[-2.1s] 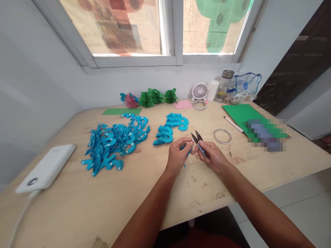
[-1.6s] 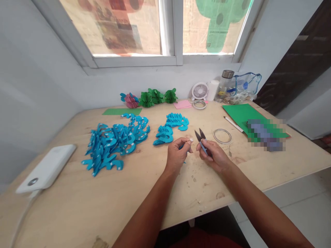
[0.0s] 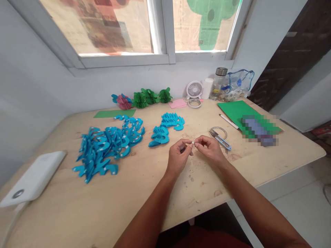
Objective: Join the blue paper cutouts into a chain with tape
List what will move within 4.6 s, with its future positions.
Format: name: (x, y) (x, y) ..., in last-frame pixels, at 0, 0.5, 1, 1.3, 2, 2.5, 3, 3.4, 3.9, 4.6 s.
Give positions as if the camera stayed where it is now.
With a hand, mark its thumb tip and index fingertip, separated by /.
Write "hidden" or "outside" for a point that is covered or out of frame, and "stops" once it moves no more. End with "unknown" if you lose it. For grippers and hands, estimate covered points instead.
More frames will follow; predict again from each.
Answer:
blue wavy paper cutout: (185, 149) (185, 149) (183, 151) (185, 155) stops
left hand: (194, 145)/(193, 145) (193, 146)/(194, 148) (188, 141)/(187, 142) (187, 139)/(187, 140) (192, 143)/(191, 146) (192, 145)/(192, 150) (191, 147)/(191, 149) (192, 150)/(191, 147) (191, 148)/(187, 145) (194, 149)/(188, 146)

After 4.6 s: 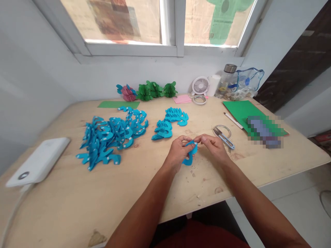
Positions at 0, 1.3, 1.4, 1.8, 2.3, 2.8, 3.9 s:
left hand: (198, 145)/(192, 142) (198, 146)/(197, 147) (197, 146)/(197, 146) (197, 147)/(197, 147) (196, 146)/(196, 147) (195, 146)/(196, 146) (194, 147)/(195, 150)
right hand: (202, 138)/(195, 143) (200, 141)/(199, 142) (200, 141)/(199, 143) (200, 141)/(200, 143) (200, 141)/(199, 143) (199, 142)/(199, 144) (198, 144)/(197, 145)

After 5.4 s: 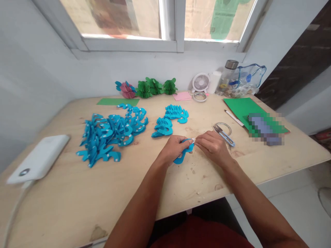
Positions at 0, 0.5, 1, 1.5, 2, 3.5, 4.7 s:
blue wavy paper cutout: (184, 150) (184, 150) (184, 150) (186, 149) (188, 150) (190, 150) (195, 138)
left hand: (194, 141)/(192, 150) (193, 143)/(192, 150) (193, 141)/(192, 149) (195, 141)/(193, 147) (197, 143)/(196, 148) (198, 145)/(196, 150) (194, 146)/(194, 142)
right hand: (196, 144)/(196, 145) (196, 144)/(195, 145) (198, 141)/(196, 143) (199, 138)/(196, 142) (197, 139)/(196, 142) (197, 141)/(196, 143) (207, 131)/(205, 133)

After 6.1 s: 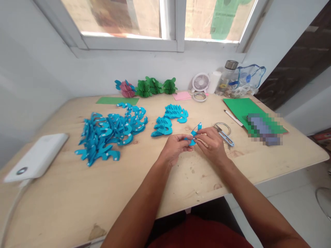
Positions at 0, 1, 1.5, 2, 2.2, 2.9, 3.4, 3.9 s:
blue wavy paper cutout: (193, 136) (193, 139) (191, 134) (195, 133) (198, 131) (202, 133) (202, 141) (106, 150)
left hand: (193, 143)/(193, 139) (194, 140)/(190, 137) (193, 136)/(188, 132) (194, 139)/(193, 133) (193, 137)/(193, 126) (198, 140)/(198, 139) (195, 147)/(200, 145) (109, 148)/(105, 146)
right hand: (197, 140)/(194, 140) (195, 143)/(195, 144) (195, 141)/(196, 140) (197, 138)/(196, 143) (198, 136)/(197, 140) (200, 136)/(199, 138) (204, 131)/(203, 133) (209, 130)/(205, 131)

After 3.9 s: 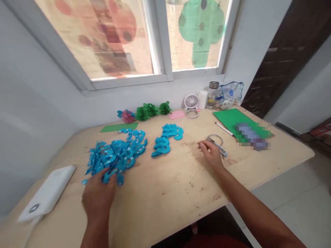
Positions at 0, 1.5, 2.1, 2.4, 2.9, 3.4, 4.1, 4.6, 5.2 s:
thread snips with blue handles: (218, 147) (212, 143) (210, 140) (208, 135) (218, 139) (205, 141) (193, 145) stops
blue wavy paper cutout: hidden (164, 147) (191, 143) (189, 149) (191, 146) (188, 144) stops
thin roll of white tape: (215, 141) (215, 141) (215, 141) (215, 141) (214, 142) (199, 145) (184, 147) (184, 151) (185, 155)
left hand: (115, 172)/(112, 171) (164, 152)/(164, 152) (189, 156)/(190, 154) (187, 160)/(189, 158) (190, 156)/(193, 154) (196, 150)/(191, 143) (185, 149)/(180, 141) (184, 150)/(185, 143) (184, 151)/(186, 145)
right hand: (202, 144)/(199, 145) (214, 147)/(213, 142) (210, 141)/(206, 138) (205, 137)/(203, 138) (221, 142)/(221, 139) (203, 145)/(201, 143) (190, 147)/(190, 146) (194, 143)/(190, 147) (193, 145)/(188, 148)

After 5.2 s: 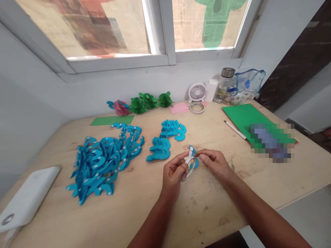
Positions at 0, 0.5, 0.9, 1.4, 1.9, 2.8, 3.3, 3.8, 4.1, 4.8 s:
left hand: (188, 164)/(190, 154) (187, 164)/(190, 153) (186, 162)/(187, 153) (186, 163)/(187, 155) (188, 163)/(189, 156) (188, 162)/(189, 159) (186, 158)/(186, 157) (190, 161)/(190, 160) stops
right hand: (199, 157)/(193, 157) (199, 156)/(193, 159) (198, 157)/(194, 158) (197, 159)/(193, 157) (196, 161)/(192, 158) (197, 160)/(194, 155) (196, 162)/(192, 157) (195, 163)/(192, 159) stops

